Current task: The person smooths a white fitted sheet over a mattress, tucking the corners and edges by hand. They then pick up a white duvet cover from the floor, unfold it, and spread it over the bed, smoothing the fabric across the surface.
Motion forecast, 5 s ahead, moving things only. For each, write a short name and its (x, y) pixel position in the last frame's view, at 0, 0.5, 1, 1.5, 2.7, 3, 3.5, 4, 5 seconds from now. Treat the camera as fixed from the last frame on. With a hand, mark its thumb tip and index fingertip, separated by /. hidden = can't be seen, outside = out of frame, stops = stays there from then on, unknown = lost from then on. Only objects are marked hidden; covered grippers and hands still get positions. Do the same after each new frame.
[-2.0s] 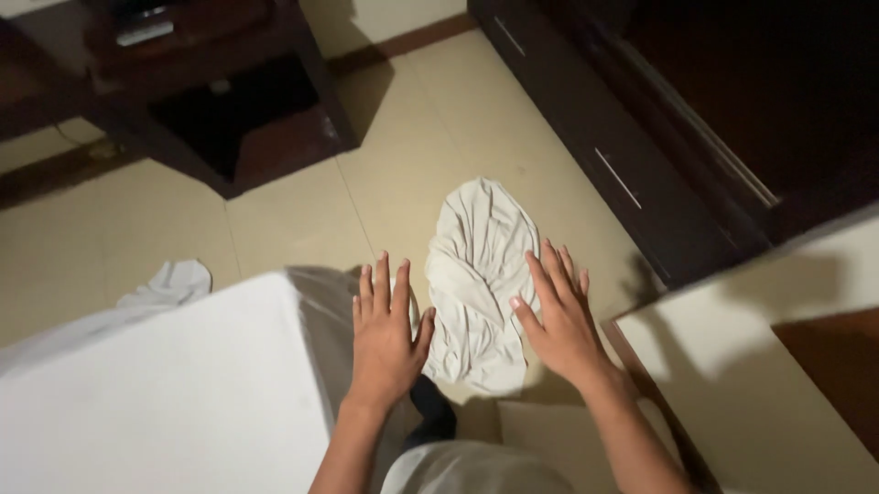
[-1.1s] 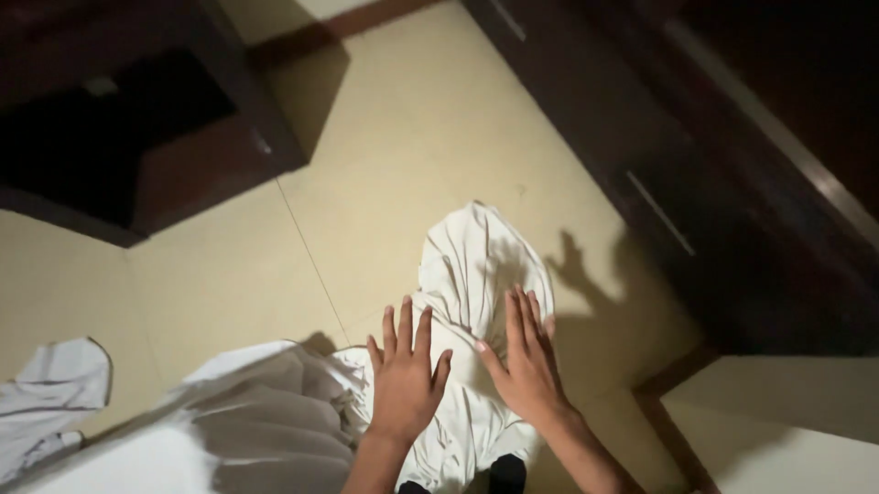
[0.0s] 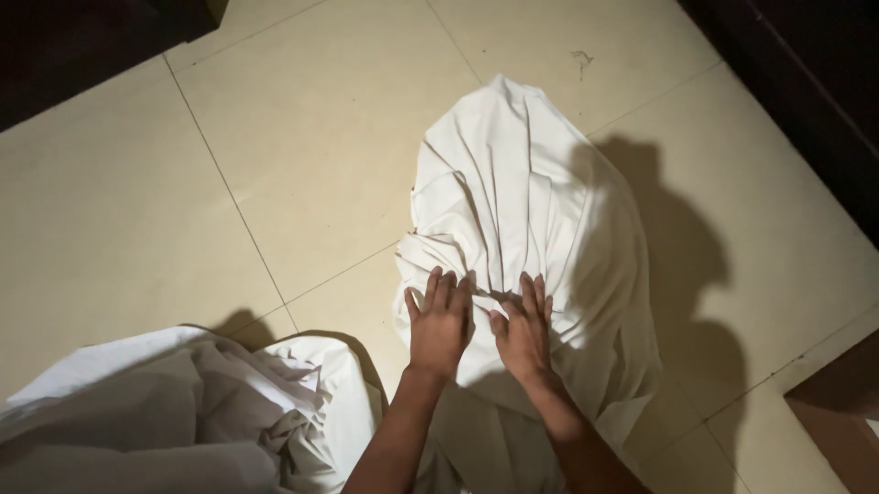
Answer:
white duvet cover: (522, 268) (533, 267) (549, 316) hidden hidden hidden hidden hidden hidden
left hand: (466, 310)/(464, 278) (501, 351)/(481, 317) outside unknown
right hand: (494, 314)/(499, 299) (511, 337)/(517, 325) outside unknown

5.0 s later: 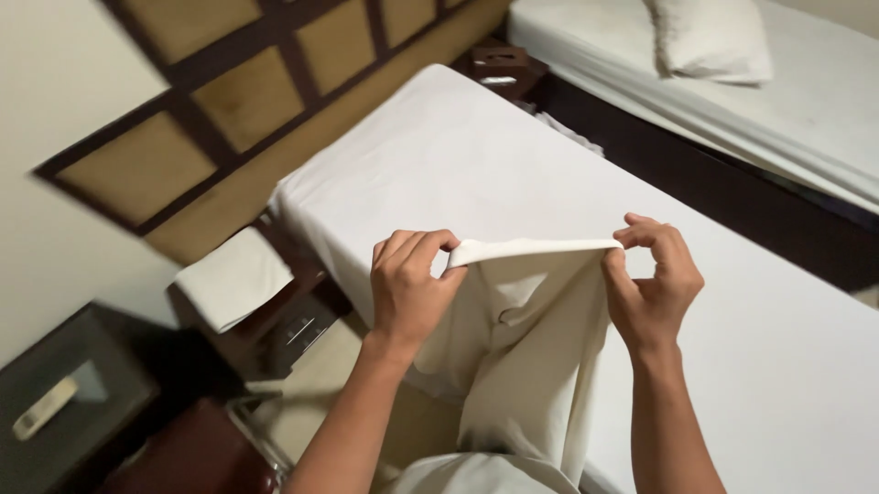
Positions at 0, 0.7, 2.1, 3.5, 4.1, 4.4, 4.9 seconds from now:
white duvet cover: (519, 350) (516, 278) (536, 288) (516, 273) (513, 298) (513, 290) (517, 315)
left hand: (457, 258)/(451, 248) (487, 240)/(481, 205) (473, 267)/(469, 266) (525, 189)/(524, 178) (494, 233)/(494, 222) (524, 191)/(522, 179) (499, 230)/(503, 219)
right hand: (618, 244)/(624, 242) (548, 257)/(562, 222) (501, 244)/(503, 235) (584, 201)/(591, 190) (582, 213)/(591, 215) (543, 234)/(564, 198) (578, 253)/(582, 244)

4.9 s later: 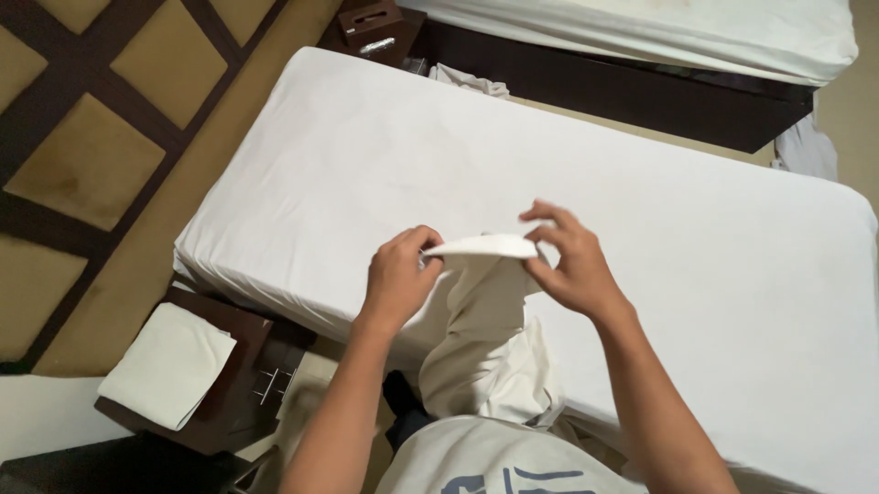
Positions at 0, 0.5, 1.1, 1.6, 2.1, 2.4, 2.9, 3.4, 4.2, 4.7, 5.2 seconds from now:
white duvet cover: (488, 343) (472, 360) (445, 357) (452, 338) (477, 336) (476, 334) (454, 333) (410, 325) (412, 328) (375, 321) (381, 328)
left hand: (437, 258)/(437, 245) (412, 278)/(422, 268) (355, 299)/(370, 287) (401, 294)/(405, 252) (472, 276)/(474, 266) (455, 261)/(454, 247) (412, 258)/(409, 246) (306, 269)/(299, 258) (381, 245)/(374, 231) (283, 238)/(275, 230) (256, 271)/(251, 258)
right hand: (528, 257)/(528, 246) (453, 299)/(447, 282) (408, 305)/(398, 300) (439, 274)/(451, 264) (496, 271)/(508, 259) (498, 267)/(502, 254) (447, 260)/(447, 245) (420, 223)/(419, 213) (397, 236)/(395, 223) (391, 241)/(388, 234) (352, 231)/(350, 222)

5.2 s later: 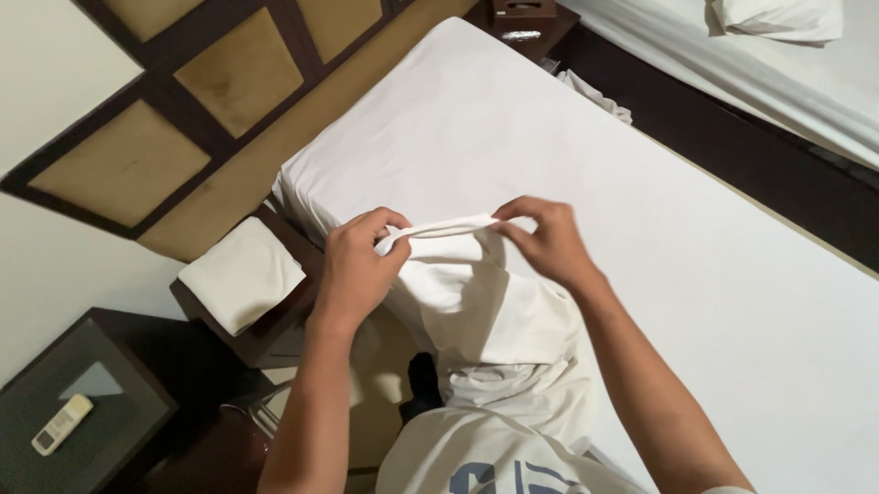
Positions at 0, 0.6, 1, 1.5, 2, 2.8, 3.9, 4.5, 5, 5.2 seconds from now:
white duvet cover: (497, 336) (504, 344) (495, 337) (505, 343) (494, 332) (489, 326) (491, 332) (492, 356) (496, 411) (466, 421)
left hand: (404, 240)/(403, 226) (457, 248)/(455, 236) (421, 245)/(417, 229) (462, 242)/(455, 229) (417, 237)/(411, 223) (409, 233)/(402, 224) (413, 234)/(411, 223) (330, 266)/(324, 258) (423, 345)/(394, 303) (355, 330)/(348, 325)
right hand: (493, 229)/(493, 219) (489, 255)/(474, 240) (485, 247)/(479, 238) (480, 243)/(483, 231) (496, 248)/(495, 237) (483, 256)/(480, 244) (550, 185)/(549, 173) (528, 239)/(532, 223) (444, 303)/(433, 289) (379, 330)/(375, 305)

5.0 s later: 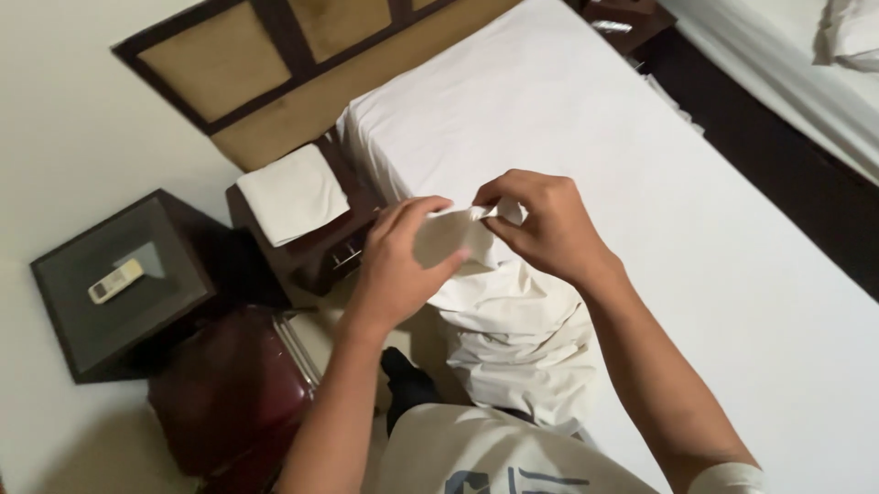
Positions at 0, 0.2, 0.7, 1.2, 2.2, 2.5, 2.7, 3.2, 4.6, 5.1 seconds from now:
white duvet cover: (515, 327) (486, 325) (394, 277) (379, 262) (424, 183) (393, 155) (391, 150) (382, 130) (404, 162) (402, 145)
left hand: (462, 252)/(446, 204) (405, 221)/(400, 214) (239, 167)/(228, 165) (337, 174)/(331, 166) (405, 83)/(403, 72) (367, 33)/(361, 29) (352, 24)/(346, 21) (381, 28)/(377, 22) (399, 44)/(394, 33) (387, 45)/(387, 0)
right hand: (489, 219)/(483, 202) (425, 228)/(427, 205) (401, 168)/(401, 165) (356, 171)/(363, 163) (441, 88)/(431, 71) (398, 101)/(398, 91) (431, 99)/(431, 94) (414, 42)/(411, 26) (423, 111)/(425, 101) (443, 50)/(446, 41)

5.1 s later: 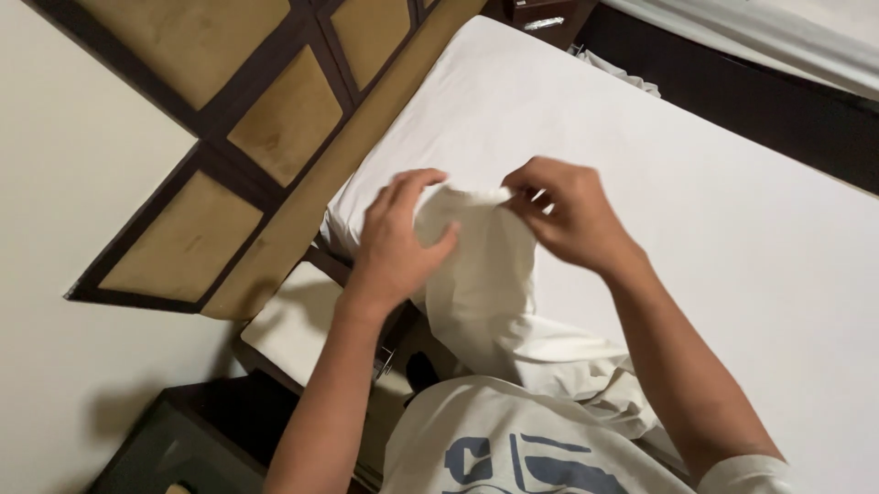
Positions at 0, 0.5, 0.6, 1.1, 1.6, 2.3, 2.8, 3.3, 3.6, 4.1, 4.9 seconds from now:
white duvet cover: (508, 322) (497, 340) (491, 334) (476, 323) (481, 325) (486, 324) (484, 314) (479, 319) (478, 321) (479, 306) (480, 319)
left hand: (454, 223)/(440, 177) (438, 221)/(431, 219) (426, 221)/(416, 218) (443, 242)/(433, 203) (423, 222)/(418, 211) (460, 228)/(452, 221) (435, 220)/(427, 214) (478, 238)/(482, 204) (467, 228)/(462, 220) (432, 218)/(425, 210) (466, 222)/(463, 209)
right hand: (510, 196)/(510, 186) (473, 268)/(481, 269) (476, 273)/(482, 273) (479, 210)/(484, 204) (478, 265)/(493, 268) (476, 226)/(480, 222) (507, 227)/(506, 219) (495, 232)/(494, 221) (487, 249)/(487, 240) (535, 221)/(528, 209) (494, 245)/(494, 234)

